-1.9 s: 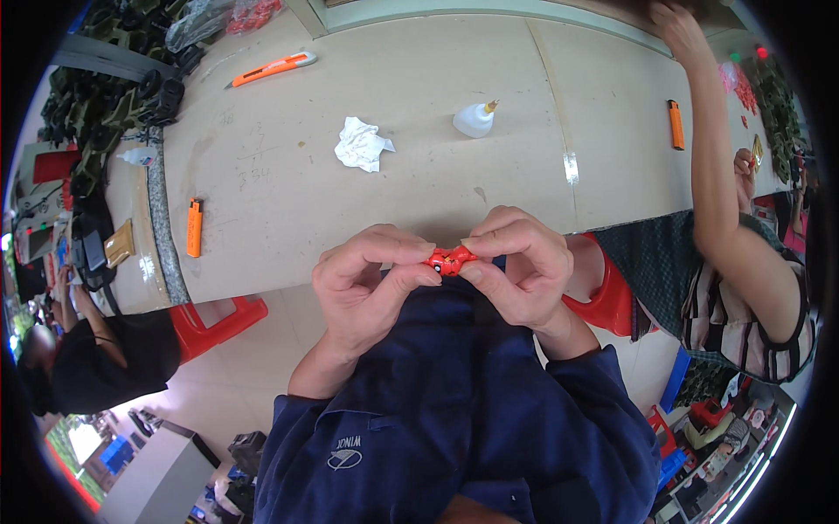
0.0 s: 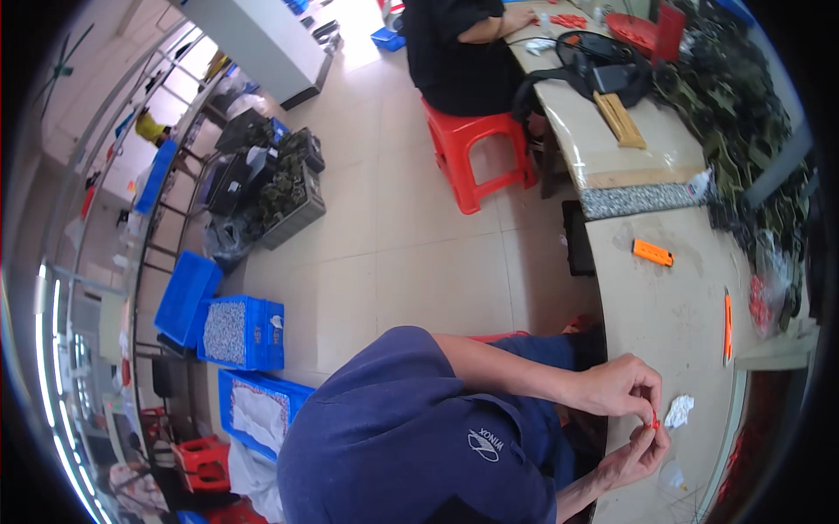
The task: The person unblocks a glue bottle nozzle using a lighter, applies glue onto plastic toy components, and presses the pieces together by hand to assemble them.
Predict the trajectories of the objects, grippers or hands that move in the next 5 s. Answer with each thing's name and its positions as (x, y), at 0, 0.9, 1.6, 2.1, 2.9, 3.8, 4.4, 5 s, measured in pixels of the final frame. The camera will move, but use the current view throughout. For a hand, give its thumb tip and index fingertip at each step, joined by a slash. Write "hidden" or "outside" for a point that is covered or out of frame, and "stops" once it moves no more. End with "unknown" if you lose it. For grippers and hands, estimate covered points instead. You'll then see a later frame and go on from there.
small red toy figure: (654, 423) (622, 473) (627, 470) (627, 472) (727, 463) hidden hidden hidden
left hand: (651, 417)/(651, 412) (628, 464)/(632, 462) (628, 462)/(634, 460) (628, 461)/(635, 458) (729, 458)/(732, 452) (745, 466)/(749, 459) (739, 479)/(740, 484) unknown
right hand: (651, 429)/(654, 424) (617, 477)/(623, 479) (620, 477)/(627, 478) (619, 480)/(633, 478) (636, 495)/(644, 494) (634, 494)/(639, 492) stops

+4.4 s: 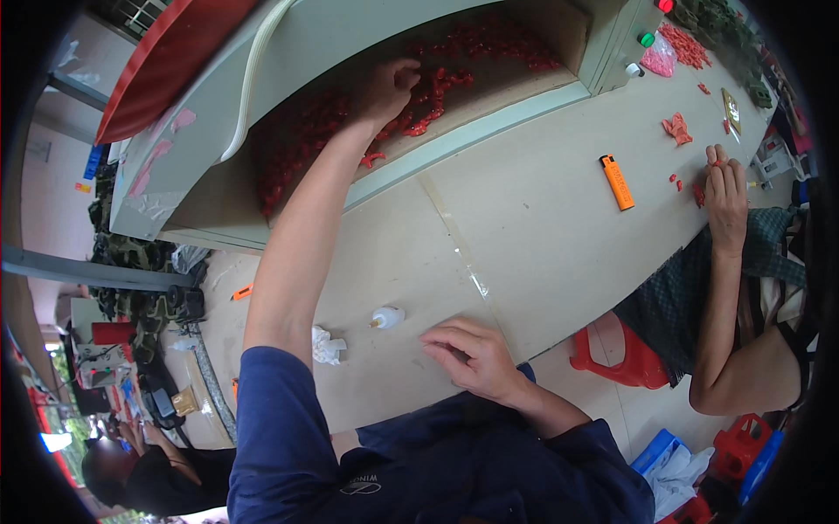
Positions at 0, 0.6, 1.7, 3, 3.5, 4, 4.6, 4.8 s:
red plastic toy part: hidden hidden hidden (472, 95) (478, 96) (473, 103) (469, 123) (468, 128)
red plastic toy head: hidden hidden hidden (485, 102) (501, 103) (500, 110) (497, 117) (496, 120)
left hand: (411, 81)/(420, 67) (420, 72)/(425, 57) (447, 58)/(443, 67) (477, 93)/(479, 91) (471, 87)/(486, 84) (464, 90)/(480, 85) (468, 124)/(477, 107) (467, 133)/(475, 110)
right hand: (431, 347)/(428, 338) (429, 351)/(425, 340) (479, 326)/(476, 303) (494, 86)/(483, 95) (513, 86)/(495, 92) (512, 94)/(495, 100) (509, 103)/(492, 109) (507, 106)/(491, 112)

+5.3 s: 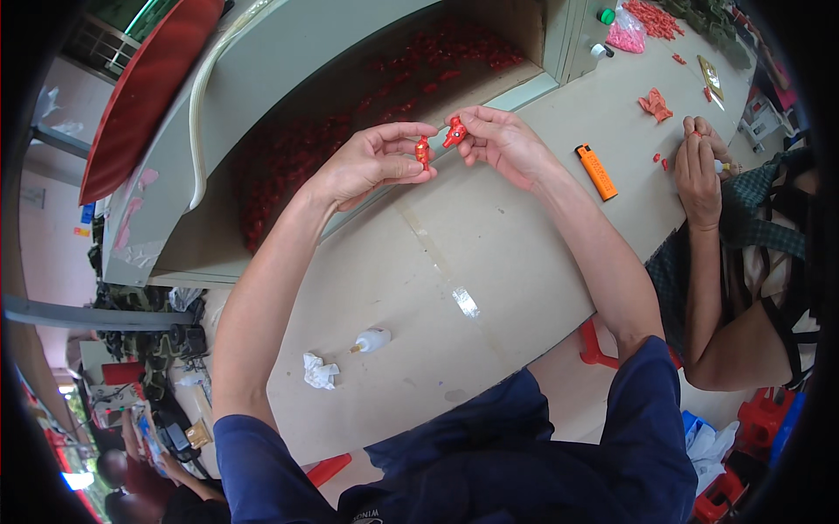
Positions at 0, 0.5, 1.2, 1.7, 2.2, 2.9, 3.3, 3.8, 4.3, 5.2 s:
red plastic toy part: (422, 153) (422, 172) (416, 185) (411, 190) (322, 273) (155, 260) hidden hidden hidden hidden
red plastic toy head: (455, 132) (449, 142) (441, 144) (441, 151) hidden hidden hidden hidden hidden hidden
clear plastic bag of red parts: hidden hidden hidden hidden (190, 284) (190, 284) (212, 260) (218, 253) (214, 256) (190, 285)
left hand: (424, 161)/(433, 131) (438, 161)/(435, 155) (438, 160)/(431, 165) (437, 158)/(433, 156) (316, 267)/(329, 259) (146, 258)/(151, 242) (197, 264)/(201, 258) (201, 240)/(207, 232) (194, 222)/(199, 215) (285, 325)/(289, 322)
right hand: (466, 112)/(450, 121) (457, 122)/(445, 131) (447, 141)/(437, 130) (450, 147)/(443, 143) (451, 155)/(449, 157) (459, 147)/(459, 151) (462, 148)/(462, 151) (462, 149)/(461, 152) (460, 150)/(459, 152) (373, 139)/(373, 126)

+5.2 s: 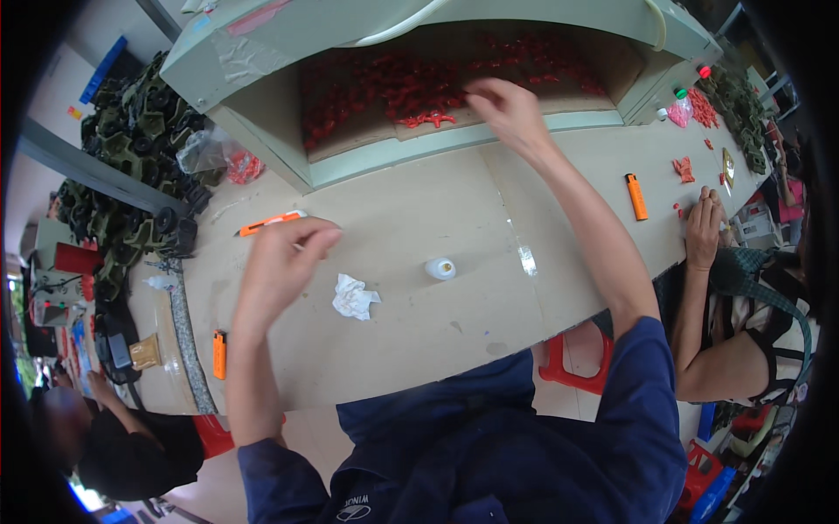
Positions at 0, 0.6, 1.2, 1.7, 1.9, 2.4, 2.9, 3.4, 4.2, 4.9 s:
white glue bottle with needle nozzle: (440, 269) (440, 269) (440, 269) (440, 269) (440, 269) (440, 269) (440, 269) (440, 269) (436, 269) (433, 234)
red plastic toy body with limbs: hidden hidden hidden hidden hidden hidden hidden (370, 175) (355, 252) (358, 242)
left hand: (334, 235)/(333, 235) (340, 239)/(343, 238) (347, 243)/(348, 240) (348, 242)/(351, 241) (350, 244)/(351, 241) (353, 244)/(354, 239) (356, 243)/(357, 240) (352, 222)/(356, 203) (333, 237)/(351, 235) (344, 241)/(359, 227)
right hand: (473, 97)/(472, 87) (505, 72)/(516, 64) (488, 68)/(482, 59) (465, 87)/(468, 69) (434, 115)/(427, 101) (407, 110)/(403, 86) (451, 69)/(448, 58) (384, 185)/(374, 168) (438, 288)/(432, 252) (422, 252)/(422, 218)

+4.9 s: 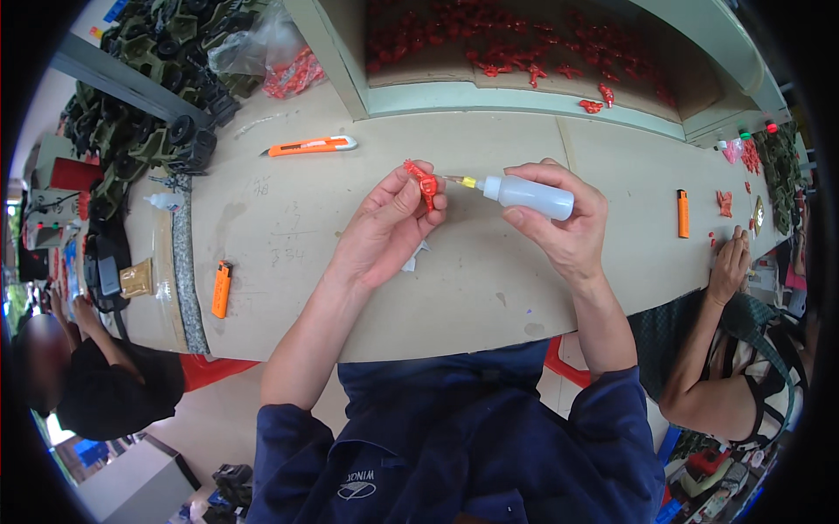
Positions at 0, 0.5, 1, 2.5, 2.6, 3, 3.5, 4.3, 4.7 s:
white glue bottle with needle nozzle: (527, 196) (516, 204) (512, 204) (517, 201) (517, 201) (512, 203) (524, 168) (483, 185) (483, 185)
left hand: (411, 179)/(429, 167) (412, 186)/(433, 173) (414, 185)/(434, 173) (411, 188)/(421, 173) (411, 187)/(421, 172) (412, 186)/(420, 168) (400, 182)/(419, 172) (410, 190)/(428, 182) (417, 191)/(433, 185)
right hand: (503, 213)/(512, 175) (495, 219)/(502, 190) (492, 219)/(498, 191) (497, 216)/(504, 189) (496, 216)/(503, 189) (494, 219)/(501, 193) (513, 177)/(515, 153) (475, 50)/(479, 40) (471, 25)/(471, 17)

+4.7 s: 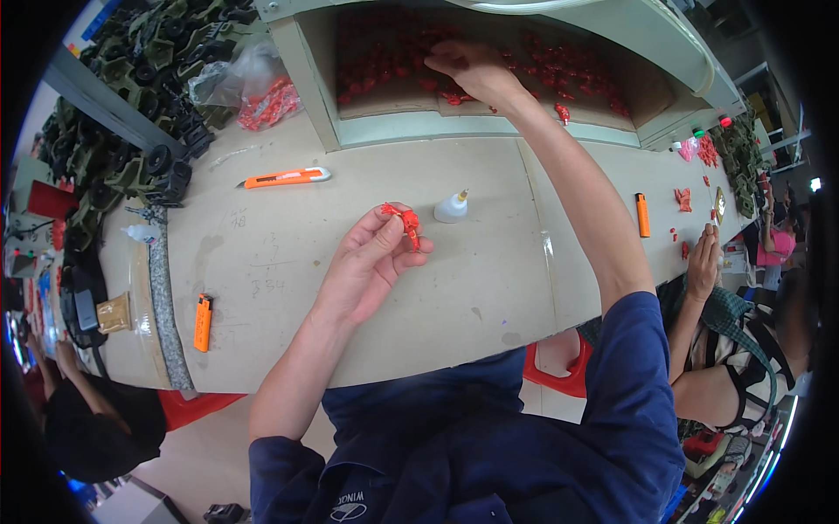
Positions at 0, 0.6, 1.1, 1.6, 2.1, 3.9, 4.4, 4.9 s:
red plastic toy body with limbs: (406, 221) (395, 219) (415, 234) (453, 265) (450, 265) (441, 259) (441, 259) hidden
red plastic toy head: hidden hidden (518, 161) (482, 261) (466, 262) (457, 256) stops
left hand: (393, 217)/(407, 211) (376, 214)/(396, 207) (401, 228)/(417, 220) (444, 261)/(454, 255) (448, 260)/(451, 252) (438, 256)/(440, 251) (438, 256)/(439, 251) unknown
right hand: (436, 56)/(436, 48) (400, 21)/(399, 12) (524, 155)/(511, 147) (488, 255)/(480, 249) (478, 262)/(466, 251) (463, 262)/(457, 254) stops

